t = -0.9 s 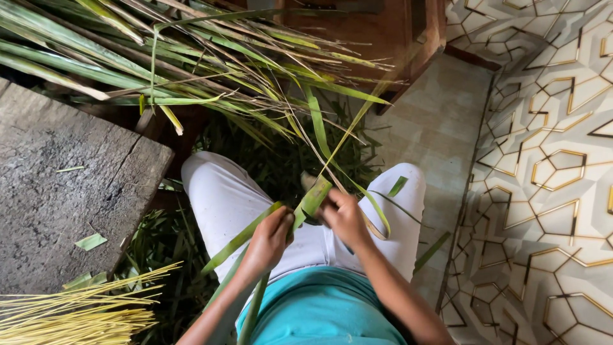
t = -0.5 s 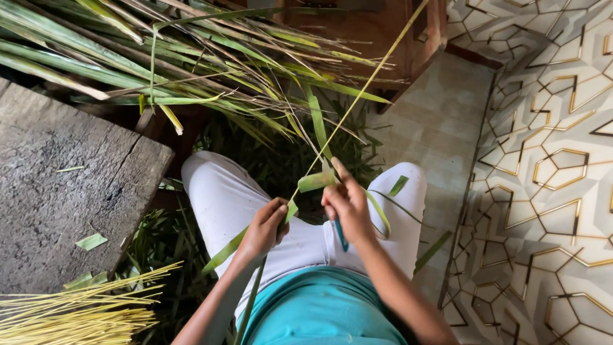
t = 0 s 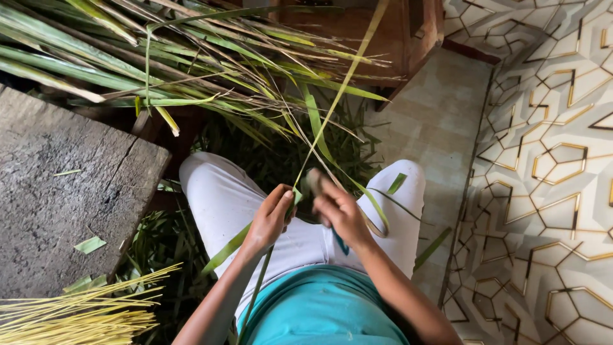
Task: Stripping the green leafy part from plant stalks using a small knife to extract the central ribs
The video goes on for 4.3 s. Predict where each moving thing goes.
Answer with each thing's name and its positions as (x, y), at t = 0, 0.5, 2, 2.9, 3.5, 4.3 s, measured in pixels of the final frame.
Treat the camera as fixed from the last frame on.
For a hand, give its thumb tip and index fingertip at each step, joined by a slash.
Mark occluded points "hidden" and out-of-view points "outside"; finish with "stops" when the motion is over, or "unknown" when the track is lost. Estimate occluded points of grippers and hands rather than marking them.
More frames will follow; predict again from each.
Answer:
small knife with blue handle: (329, 213) (340, 209) (348, 207) (319, 235) (355, 202) (348, 204)
long green leaf with yellow central rib: (292, 193) (295, 216) (292, 214) (289, 208) (279, 215) (281, 211)
left hand: (288, 193)/(297, 199) (291, 211)/(295, 225) (292, 221)/(294, 228) (292, 219)/(293, 214) (272, 229)/(274, 216) (289, 224)/(275, 205)
right hand: (319, 200)/(317, 176) (330, 182)/(323, 161) (337, 177)/(331, 165) (305, 215)/(296, 194) (341, 184)/(326, 163) (348, 176)/(342, 156)

